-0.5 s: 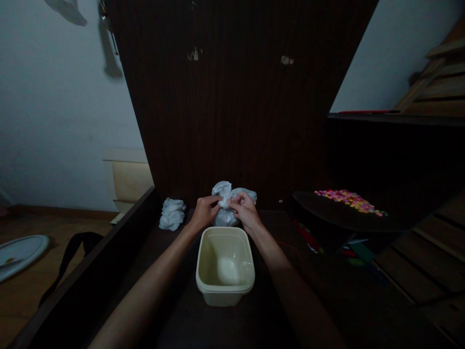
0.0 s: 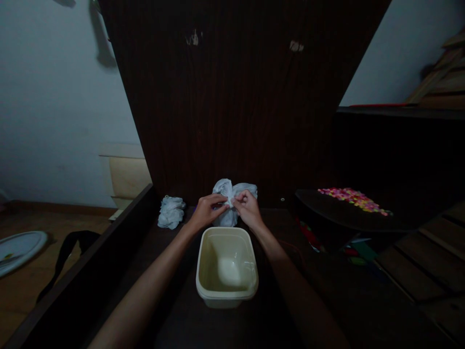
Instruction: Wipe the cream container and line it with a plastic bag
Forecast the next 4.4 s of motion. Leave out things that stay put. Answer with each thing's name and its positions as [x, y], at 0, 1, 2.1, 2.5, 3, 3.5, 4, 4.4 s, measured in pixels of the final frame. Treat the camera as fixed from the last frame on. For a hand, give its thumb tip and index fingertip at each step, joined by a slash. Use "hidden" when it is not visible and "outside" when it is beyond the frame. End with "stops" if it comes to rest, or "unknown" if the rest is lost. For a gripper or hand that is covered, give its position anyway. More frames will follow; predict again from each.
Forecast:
left hand: [229, 206]/[230, 202] [228, 203]/[228, 202] [225, 198]/[224, 206] [225, 198]/[222, 205] [227, 197]/[225, 203] [227, 196]/[223, 204] [231, 198]/[226, 205] [230, 199]/[225, 206]
right hand: [231, 199]/[239, 200] [231, 203]/[230, 200] [231, 201]/[231, 200] [230, 204]/[231, 203] [232, 207]/[235, 209] [233, 201]/[233, 203] [230, 204]/[232, 199] [230, 206]/[239, 205]

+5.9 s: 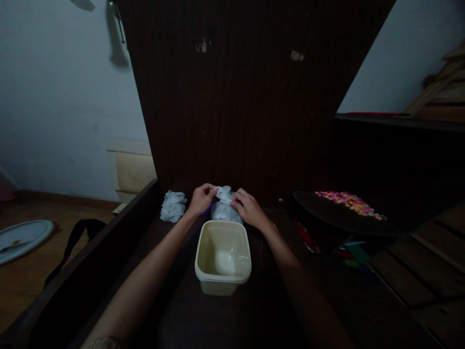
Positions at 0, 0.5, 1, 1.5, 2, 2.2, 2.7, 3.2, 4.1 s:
white plastic bag with paper scraps: [225, 207] [221, 206] [224, 206] [225, 202] [221, 203] [221, 202] [228, 201] [225, 194] [216, 198]
left hand: [220, 188]/[218, 193] [213, 188]/[210, 192] [221, 189]/[218, 193] [214, 186]/[209, 192] [217, 184]/[213, 190] [219, 181]/[214, 188] [222, 176]/[217, 185] [207, 176]/[204, 184] [217, 189]/[207, 177]
right hand: [231, 202]/[233, 207] [233, 203]/[234, 207] [231, 201]/[231, 200] [252, 189]/[255, 189] [220, 203]/[221, 198] [230, 199]/[228, 199] [236, 192]/[236, 190] [250, 182]/[254, 189] [222, 188]/[224, 187]

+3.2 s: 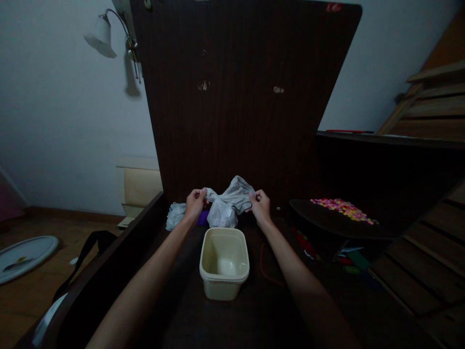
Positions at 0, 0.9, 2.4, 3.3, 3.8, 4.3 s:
white plastic bag with paper scraps: [226, 204] [217, 208] [230, 200] [228, 201] [229, 203] hidden
left hand: [209, 188]/[206, 195] [219, 199]/[209, 188] [205, 185]/[203, 175] [225, 192]/[216, 180] [229, 196]/[227, 194] [215, 279]/[211, 234]
right hand: [248, 192]/[252, 198] [223, 198]/[224, 198] [249, 185]/[256, 181] [232, 200]/[235, 194] [225, 204]/[225, 196] unknown

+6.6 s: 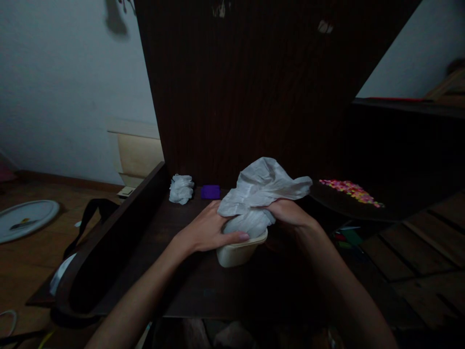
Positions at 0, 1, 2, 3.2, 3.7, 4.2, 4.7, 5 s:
white plastic bag with paper scraps: [256, 197] [257, 197] [242, 201] [239, 204] [238, 221] [235, 231] [233, 232] [236, 235]
left hand: [249, 240]/[247, 210] [257, 236]/[249, 233] [187, 178]/[184, 181] [237, 190]/[242, 189] [241, 264]/[251, 261] [215, 251]/[211, 245] [222, 275]/[233, 271] [222, 278]/[235, 273]
right hand: [250, 203]/[246, 193] [259, 198]/[254, 183] [307, 200]/[301, 190] [271, 172]/[263, 169] [275, 207]/[272, 208] [262, 247]/[260, 254] [260, 241]/[253, 224] [268, 248]/[263, 250]

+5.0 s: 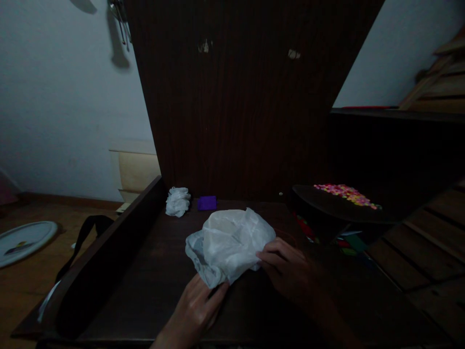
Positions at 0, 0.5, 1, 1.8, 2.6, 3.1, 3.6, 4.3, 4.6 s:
white plastic bag with paper scraps: [230, 244] [228, 250] [234, 254] [231, 242] [230, 250] [231, 249] [230, 240] [232, 250] [232, 248]
left hand: [217, 292]/[230, 286] [201, 287]/[209, 289] [209, 234]/[212, 229] [208, 205]/[206, 205] [220, 228]/[216, 224] [207, 237]/[208, 234] [198, 214]/[197, 218] [216, 214]/[216, 214] [217, 211]/[213, 215]
right hand: [262, 256]/[257, 259] [271, 267]/[261, 270] [249, 215]/[246, 214] [246, 213]/[245, 213] [244, 205]/[237, 203] [246, 211]/[242, 210] [250, 201]/[251, 206] [234, 229]/[228, 212] [234, 208]/[233, 210]

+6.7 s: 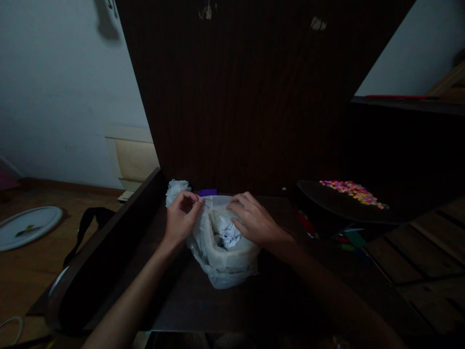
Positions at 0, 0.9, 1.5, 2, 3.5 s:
white plastic bag with paper scraps: [224, 241] [229, 240] [229, 243] [227, 244] [227, 250]
left hand: [204, 200]/[198, 202] [219, 219]/[225, 200] [216, 210]/[222, 206] [224, 209]/[216, 216] [192, 252]/[189, 234]
right hand: [234, 216]/[227, 212] [242, 200]/[237, 199] [228, 244]/[225, 231] [223, 240]/[224, 232] [264, 237]/[258, 233]

